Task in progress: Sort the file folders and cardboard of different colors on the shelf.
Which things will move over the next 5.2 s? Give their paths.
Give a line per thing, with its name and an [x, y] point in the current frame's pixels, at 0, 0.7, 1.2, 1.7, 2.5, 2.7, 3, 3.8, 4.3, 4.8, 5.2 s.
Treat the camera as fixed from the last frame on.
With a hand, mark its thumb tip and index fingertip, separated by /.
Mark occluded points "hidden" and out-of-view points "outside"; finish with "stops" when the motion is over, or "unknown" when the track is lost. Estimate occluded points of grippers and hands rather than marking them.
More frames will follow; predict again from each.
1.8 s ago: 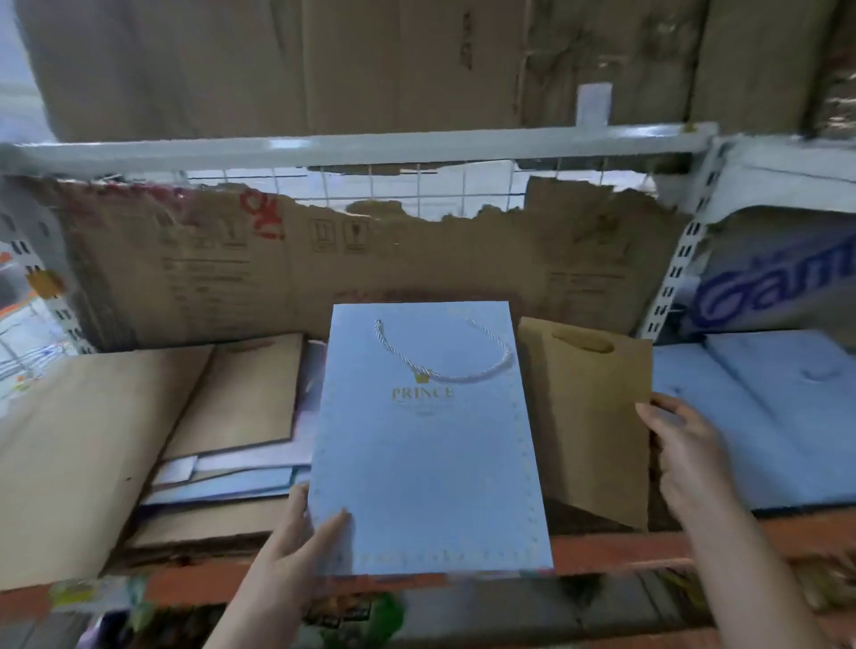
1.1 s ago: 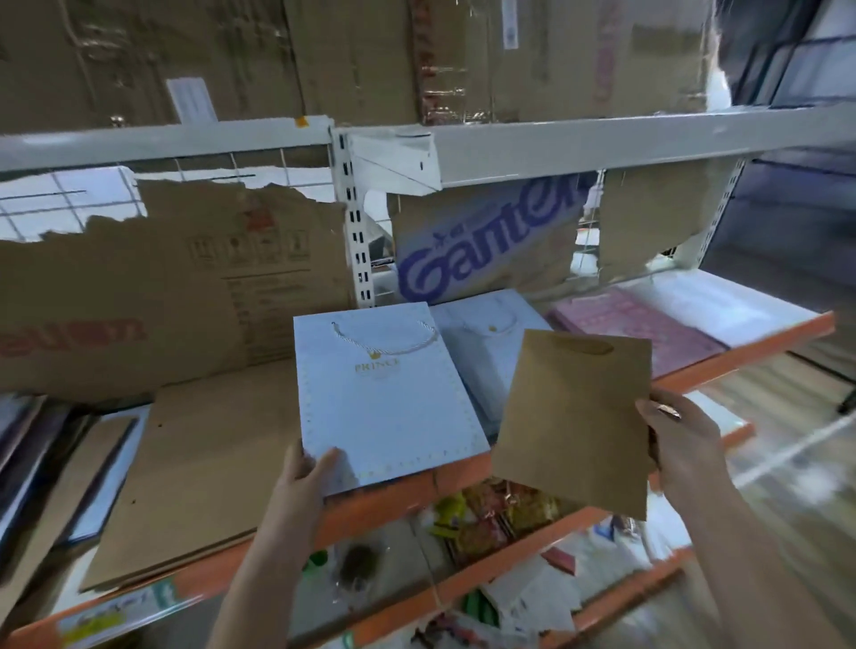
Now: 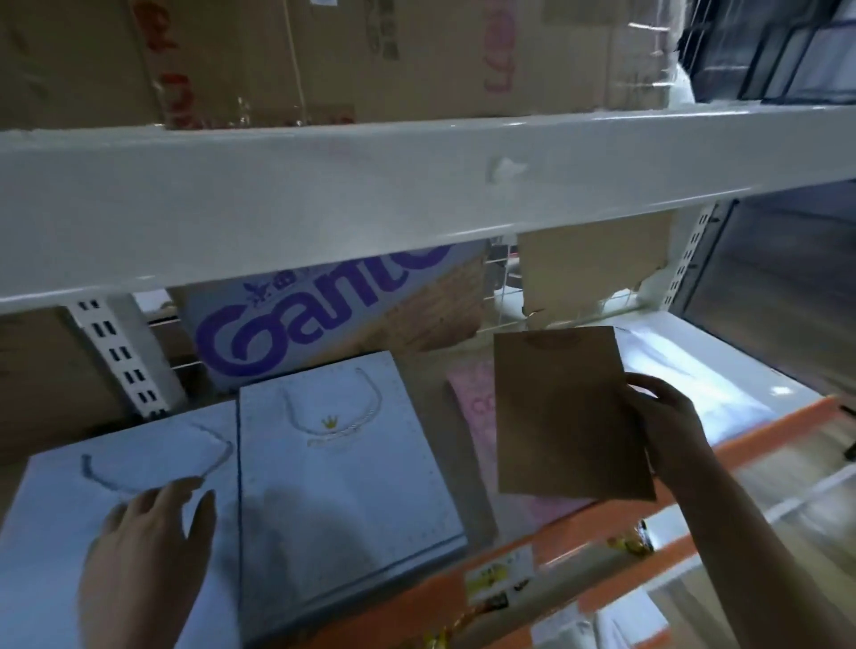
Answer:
small brown kraft paper bag: [568, 412] [759, 343] [735, 366] [726, 373] [735, 368] stops
left hand: [191, 534]/[180, 515] [519, 436]/[497, 439] unknown
right hand: [621, 389]/[614, 376] [790, 315]/[784, 308] [750, 349]/[742, 342] [738, 356]/[729, 345] [659, 346]/[652, 333] [530, 390]/[521, 374] [201, 519]/[190, 491] outside outside outside outside

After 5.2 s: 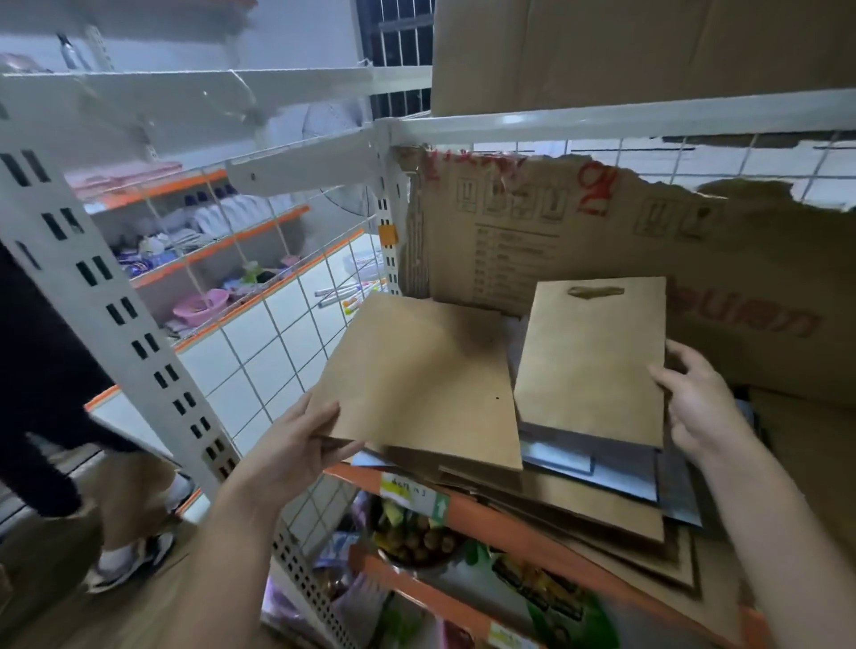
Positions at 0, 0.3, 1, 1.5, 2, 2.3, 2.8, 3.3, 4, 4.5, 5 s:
large brown kraft paper bag: [421, 377] [492, 410] outside outside outside stops
small brown kraft paper bag: [593, 360] [715, 377] outside outside outside hidden hidden hidden hidden hidden hidden
left hand: [342, 405]/[353, 385] [412, 452]/[416, 420] outside outside/[825, 529] outside outside unknown
right hand: [649, 360]/[651, 337] [786, 381]/[788, 352] unknown

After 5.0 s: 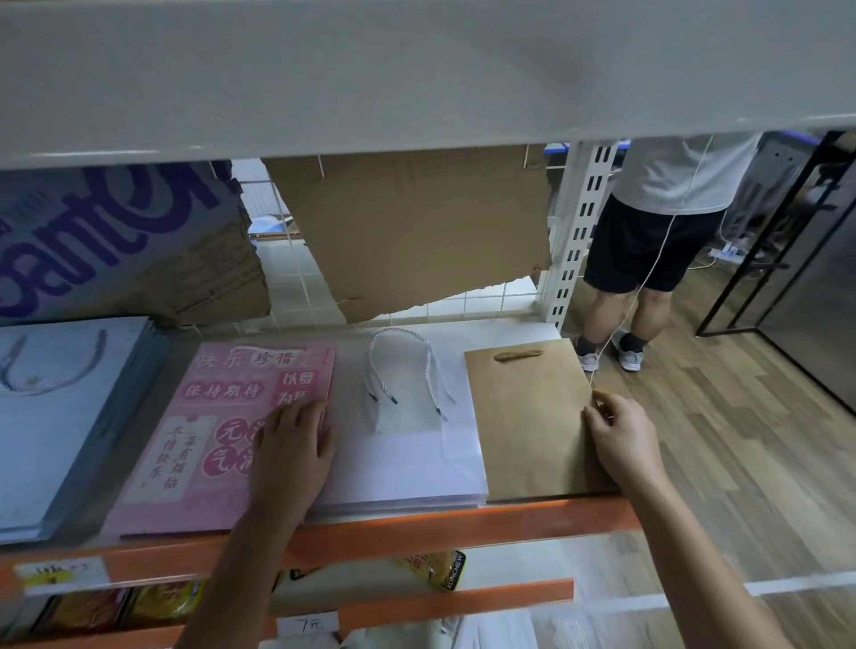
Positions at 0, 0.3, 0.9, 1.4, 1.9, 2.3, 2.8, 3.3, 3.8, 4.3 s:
left hand: [325, 442]/[317, 416] [317, 442]/[311, 417] [117, 463]/[126, 443] outside outside outside outside outside outside outside
right hand: [590, 406]/[593, 389] [581, 414]/[586, 398] [357, 410]/[353, 393] outside outside outside outside outside outside outside

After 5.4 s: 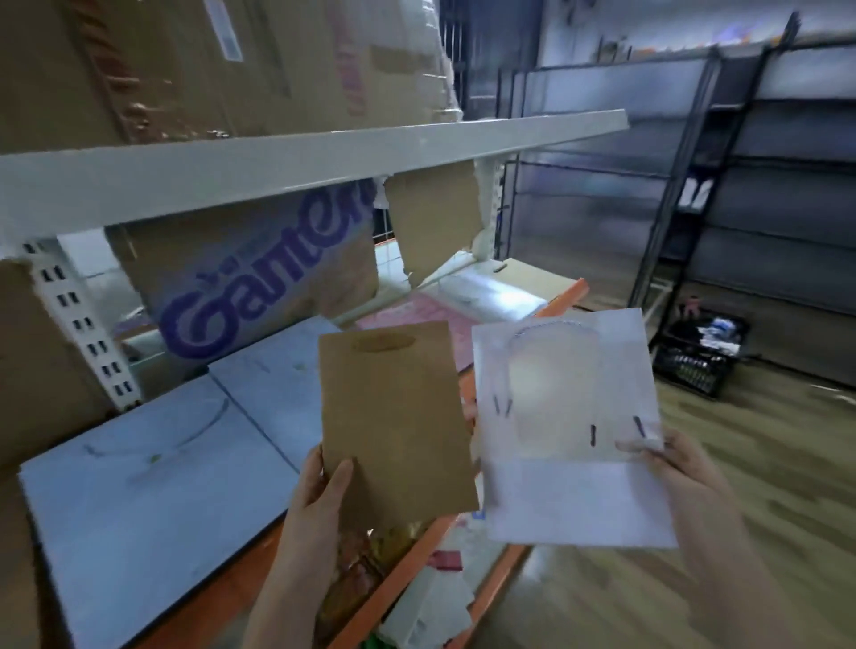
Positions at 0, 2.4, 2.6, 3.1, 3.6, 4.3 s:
small brown kraft paper bag: [396, 423] [484, 271] [514, 256] [529, 276] [515, 291] [526, 290]
translucent white gift bag: [568, 428] [479, 301] stops
left hand: [344, 448]/[341, 431] [476, 284]/[473, 278] [506, 270]/[505, 266] [521, 285]/[497, 275] [501, 307]/[490, 295] [448, 336]/[432, 335]
right hand: [639, 453]/[619, 447] [511, 277]/[501, 272] [532, 253]/[523, 250] [538, 266]/[529, 265] [530, 275]/[523, 281] [490, 257]/[478, 265]

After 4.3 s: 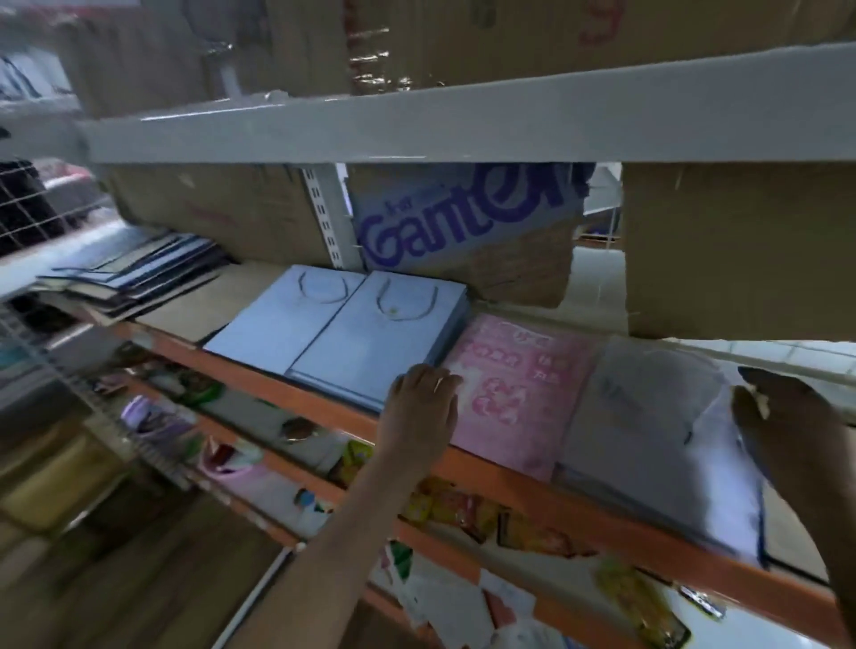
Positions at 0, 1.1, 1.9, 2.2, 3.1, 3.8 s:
translucent white gift bag: hidden [109, 248] [109, 248] [107, 250] [79, 248] [136, 292]
small brown kraft paper bag: hidden [141, 257] [141, 257] [139, 258] [137, 250] [60, 322]
left hand: [454, 391]/[458, 377] [68, 320]/[73, 319] [47, 261]/[54, 259] [70, 261]/[66, 263] [48, 253]/[58, 241] [81, 286]/[111, 278]
right hand: [729, 375]/[740, 377] [137, 286]/[149, 292] [133, 261]/[160, 268] [131, 261]/[165, 255] [136, 250]/[159, 248] [28, 326]/[62, 336]

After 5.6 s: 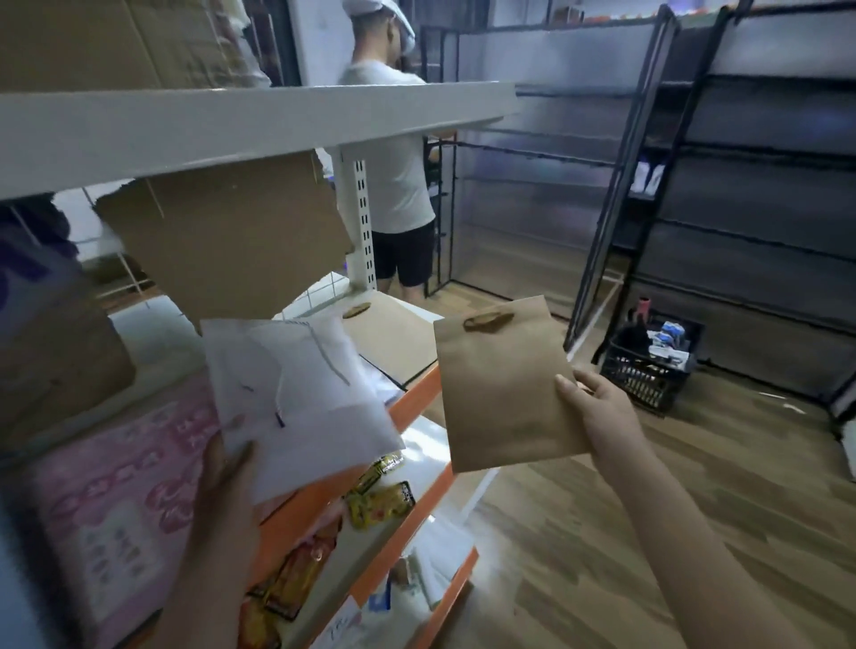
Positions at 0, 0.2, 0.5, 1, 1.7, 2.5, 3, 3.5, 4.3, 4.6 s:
translucent white gift bag: hidden [300, 396] [307, 393] [304, 407] [283, 412] [283, 412] hidden hidden hidden hidden
small brown kraft paper bag: [508, 384] [462, 337] [412, 325] [409, 324] [391, 340] hidden hidden hidden hidden hidden
right hand: [554, 375]/[556, 365] [502, 319]/[503, 309] [440, 303]/[438, 293] [437, 305]/[430, 293] [420, 323]/[414, 313] outside unknown

